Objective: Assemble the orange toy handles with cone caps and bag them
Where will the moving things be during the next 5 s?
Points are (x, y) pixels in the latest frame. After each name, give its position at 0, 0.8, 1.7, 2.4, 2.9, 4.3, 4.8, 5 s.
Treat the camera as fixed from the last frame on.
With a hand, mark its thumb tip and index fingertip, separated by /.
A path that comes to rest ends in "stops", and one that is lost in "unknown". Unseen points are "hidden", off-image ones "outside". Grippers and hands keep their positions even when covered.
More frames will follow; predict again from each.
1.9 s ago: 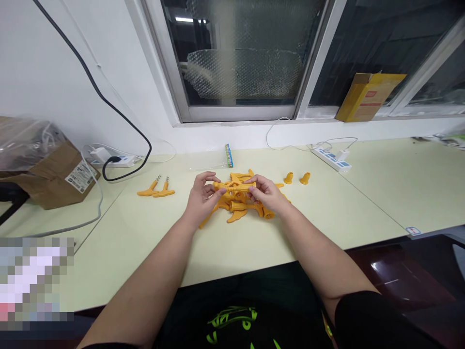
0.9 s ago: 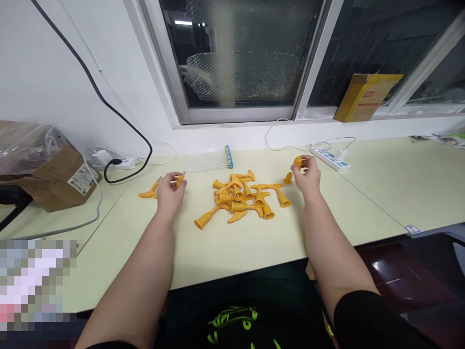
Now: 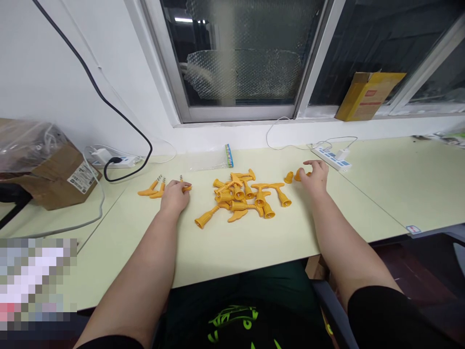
orange T-handle with metal screw: (276, 186) (267, 163) (224, 192) (167, 182) (170, 185) stops
orange cone cap: (284, 199) (283, 177) (251, 192) (286, 185) hidden (290, 187) stops
orange T-handle with metal screw: hidden hidden hidden hidden hidden (230, 182) (222, 196) (220, 192)
left hand: (187, 193)/(191, 187) (205, 185)/(210, 177) (226, 192)/(224, 179) (170, 186)/(168, 182) (172, 193)/(174, 187) (224, 199)/(228, 183) (223, 197)/(226, 189) (225, 195)/(222, 184)
right hand: (300, 170)/(302, 166) (277, 172)/(276, 170) (248, 196)/(244, 191) (287, 180)/(288, 178) (276, 177)/(277, 176) (255, 183)/(258, 183) (250, 189)/(254, 189) (248, 192)/(252, 191)

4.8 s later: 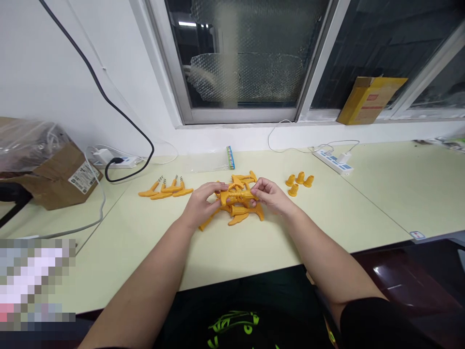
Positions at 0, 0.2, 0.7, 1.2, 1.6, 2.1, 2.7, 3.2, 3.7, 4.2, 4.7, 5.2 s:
orange T-handle with metal screw: (224, 198) (222, 195) (218, 192) (190, 179) (187, 186) (187, 188) (186, 187) (184, 186) (184, 186) (184, 186) (184, 186) hidden
orange cone cap: (246, 197) (245, 196) (244, 193) (270, 180) (285, 178) (286, 182) hidden hidden (285, 186) stops
orange T-handle with metal screw: hidden hidden hidden (264, 192) (264, 192) (264, 192) (263, 193) (242, 181) (230, 196) (225, 193) (222, 191) (178, 175)
orange cone cap: (275, 206) (275, 206) (275, 206) (275, 206) (275, 206) (275, 206) (275, 207) (260, 188) (252, 198) (249, 193) (250, 192) (276, 179)
left hand: (225, 199)/(227, 191) (226, 198)/(224, 186) (224, 188)/(225, 184) (194, 180)/(192, 179) (188, 189)/(191, 183) (188, 193)/(191, 186) (195, 187)/(201, 182) (218, 194)/(224, 185) (229, 199)/(235, 194) (225, 190)/(227, 188) (226, 194)/(221, 197) (183, 176)/(181, 174)
right hand: (252, 191)/(256, 191) (251, 195)/(254, 193) (248, 199)/(251, 200) (269, 184)/(264, 174) (282, 183)/(283, 178) (285, 187)/(287, 182) (267, 203)/(271, 197) (259, 186)/(258, 185) (250, 192)/(248, 193) (247, 199)/(244, 196) (248, 197)/(244, 193) (271, 180)/(268, 174)

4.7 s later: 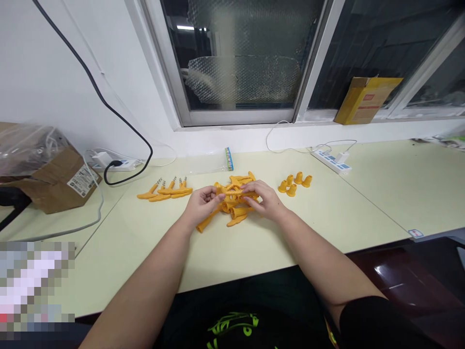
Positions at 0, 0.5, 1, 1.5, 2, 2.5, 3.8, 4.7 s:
orange T-handle with metal screw: (220, 192) (177, 177) (169, 186) (169, 189) hidden hidden hidden hidden
orange cone cap: (248, 193) (274, 180) (277, 187) stops
orange T-handle with metal screw: hidden hidden hidden hidden (237, 182) (226, 186) (216, 196) (217, 187)
orange cone cap: hidden hidden hidden hidden (259, 184) (250, 191) (242, 195) (246, 194)
left hand: (224, 196)/(219, 199) (182, 178)/(180, 176) (169, 192)/(173, 183) (168, 195)/(172, 186) (193, 186)/(198, 182) (221, 198)/(228, 187) (216, 186)/(213, 180) (218, 189)/(215, 182)
right hand: (247, 198)/(243, 194) (269, 181)/(267, 175) (276, 190)/(274, 184) (250, 200)/(246, 193) (258, 188)/(256, 184) (254, 185)/(254, 187) (245, 200)/(248, 198) (250, 198)/(254, 196)

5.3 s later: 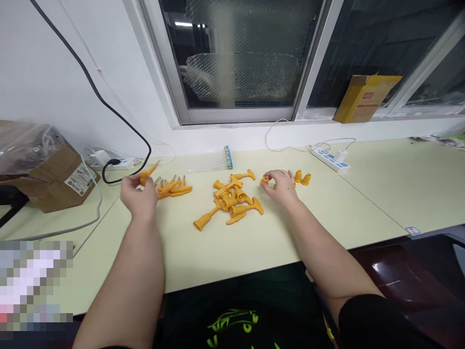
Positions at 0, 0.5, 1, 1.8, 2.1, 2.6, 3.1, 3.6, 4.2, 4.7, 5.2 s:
orange T-handle with metal screw: (146, 174) (147, 189) hidden hidden hidden hidden hidden hidden hidden hidden hidden
orange T-handle with metal screw: (256, 205) (256, 205) (248, 197) (232, 184) (226, 194) (218, 191) (210, 182) (152, 176) (155, 187) (156, 188) hidden
orange cone cap: (239, 209) (239, 209) (238, 209) (253, 185) (249, 191) (243, 192) (248, 186) (259, 189) hidden hidden (261, 189)
orange T-handle with metal screw: (250, 174) (250, 174) (250, 174) (250, 174) (250, 174) (250, 174) (250, 174) (250, 174) (247, 174) (235, 180) (232, 174)
orange cone cap: (235, 177) (235, 177) (235, 177) (235, 177) (235, 177) (235, 177) (235, 177) (235, 177) (234, 177) (235, 173) (251, 162)
left hand: (150, 179)/(143, 176) (153, 196)/(149, 188) unknown
right hand: (264, 184)/(264, 180) (257, 189)/(256, 182) (241, 202)/(238, 197) (255, 177)/(260, 181) (247, 184)/(253, 188) (243, 199)/(250, 199) (250, 191)/(243, 183) (255, 189)/(258, 185) (248, 182)/(246, 178) (240, 178)/(235, 175) (246, 166)/(249, 159)

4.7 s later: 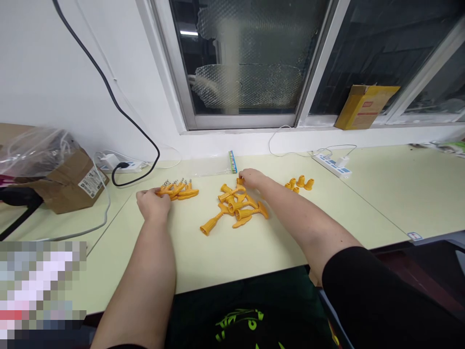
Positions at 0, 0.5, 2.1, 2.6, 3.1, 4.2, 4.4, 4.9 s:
orange T-handle with metal screw: (240, 184) (240, 178) (206, 183) (185, 186) (167, 188) hidden hidden hidden
orange cone cap: (240, 177) (258, 167) (264, 191) (271, 191) (272, 186) (277, 189) stops
left hand: (166, 198)/(162, 191) (188, 187)/(186, 178) (205, 182)/(198, 178) unknown
right hand: (244, 182)/(240, 179) (252, 171)/(254, 164) (260, 195)/(255, 187) (263, 192)/(264, 190) (269, 186)/(270, 184) (275, 192)/(275, 188) stops

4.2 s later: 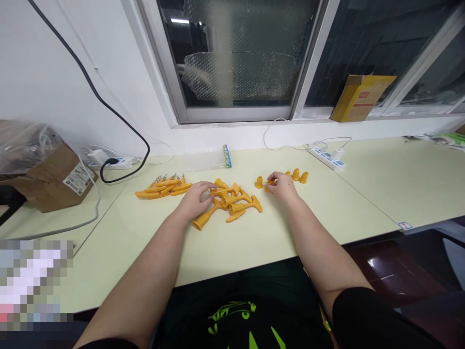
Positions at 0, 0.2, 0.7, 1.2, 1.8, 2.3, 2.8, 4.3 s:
orange T-handle with metal screw: hidden hidden (233, 188) (239, 183) (245, 184) (244, 188) (238, 197) (165, 203)
orange cone cap: (215, 192) (215, 192) (215, 190) (218, 185) (221, 185) (217, 188) (226, 174) (277, 196)
left hand: (212, 196)/(217, 189) (215, 197)/(219, 190) (214, 192)/(215, 188) (214, 183)/(213, 182) (221, 185)/(218, 188) (207, 177)/(210, 196) (234, 194)/(231, 188) (173, 207)/(176, 198)
right hand: (269, 186)/(269, 182) (271, 185)/(270, 181) (271, 185)/(269, 180) (247, 191)/(246, 179) (243, 190)/(243, 185) (243, 192)/(243, 188) (231, 205)/(241, 197) (278, 199)/(275, 192)

